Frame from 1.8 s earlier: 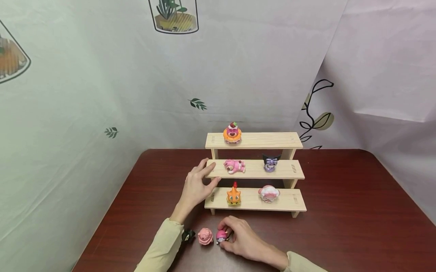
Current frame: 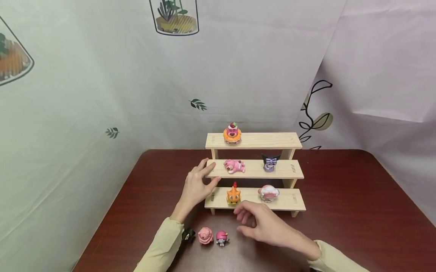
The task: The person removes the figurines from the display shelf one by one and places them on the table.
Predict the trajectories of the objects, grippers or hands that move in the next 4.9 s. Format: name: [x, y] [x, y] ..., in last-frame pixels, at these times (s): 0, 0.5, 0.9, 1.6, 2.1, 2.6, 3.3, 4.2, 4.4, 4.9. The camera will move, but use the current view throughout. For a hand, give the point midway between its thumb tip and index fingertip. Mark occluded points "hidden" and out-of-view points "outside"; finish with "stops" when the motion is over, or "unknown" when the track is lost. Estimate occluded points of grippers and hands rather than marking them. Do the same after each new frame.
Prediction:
right hand: [233, 226] [239, 190] [241, 163] [239, 137] [236, 132] [232, 131] [229, 131] [230, 132] [230, 133] [231, 139]

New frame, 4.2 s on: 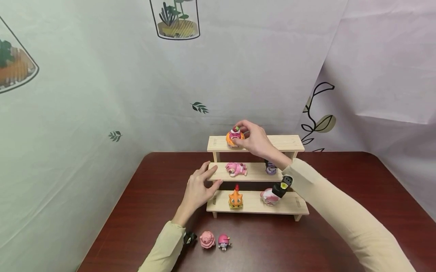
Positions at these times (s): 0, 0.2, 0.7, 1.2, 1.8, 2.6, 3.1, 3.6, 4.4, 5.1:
pink bear figurine on orange tart base: [235, 137] [235, 138] [236, 143] [236, 153] [239, 161] [245, 174] [247, 182] [247, 192] [247, 207] [246, 217]
right hand: [231, 134] [231, 135] [232, 142] [232, 152] [236, 160] [241, 174] [243, 182] [242, 193] [245, 208] [243, 219]

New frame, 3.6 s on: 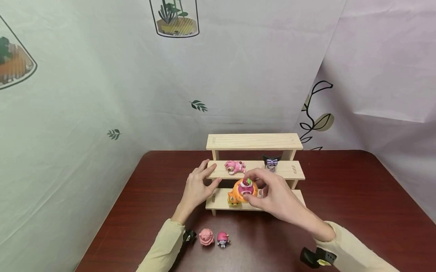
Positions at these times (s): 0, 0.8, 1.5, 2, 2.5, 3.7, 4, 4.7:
pink bear figurine on orange tart base: [246, 190] [246, 204] [245, 214] [245, 219] [245, 224] [243, 233] stops
right hand: [241, 190] [244, 206] [242, 216] [242, 222] [242, 228] [239, 238] stops

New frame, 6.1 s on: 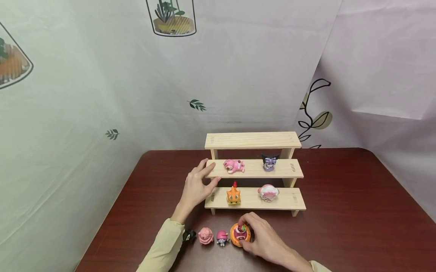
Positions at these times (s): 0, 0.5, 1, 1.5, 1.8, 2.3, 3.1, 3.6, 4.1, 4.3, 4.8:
right hand: [238, 240] [237, 240] [237, 238] [239, 238] [245, 237] [251, 230] [269, 198] [279, 177] [279, 167] [277, 165] [274, 162]

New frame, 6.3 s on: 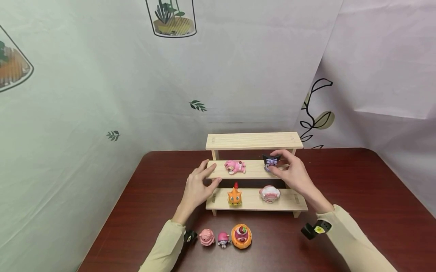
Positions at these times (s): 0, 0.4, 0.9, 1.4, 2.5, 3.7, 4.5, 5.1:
black figurine with purple bow: [271, 162] [271, 163] [271, 165] [271, 167] [270, 182] [267, 199] [265, 210] [264, 217]
right hand: [268, 163] [268, 164] [268, 165] [268, 168] [266, 183] [264, 201] [262, 212] [261, 220]

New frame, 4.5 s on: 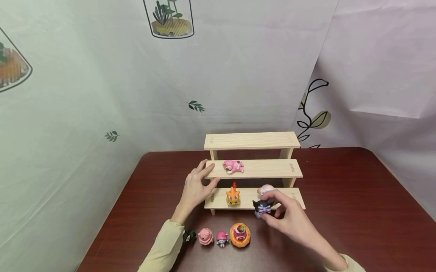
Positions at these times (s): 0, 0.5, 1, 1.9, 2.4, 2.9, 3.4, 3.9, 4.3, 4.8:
black figurine with purple bow: [263, 209] [262, 215] [262, 220] [260, 228] [260, 232] [260, 235] [259, 237] stops
right hand: [260, 211] [259, 218] [259, 224] [257, 233] [256, 236] [256, 240] stops

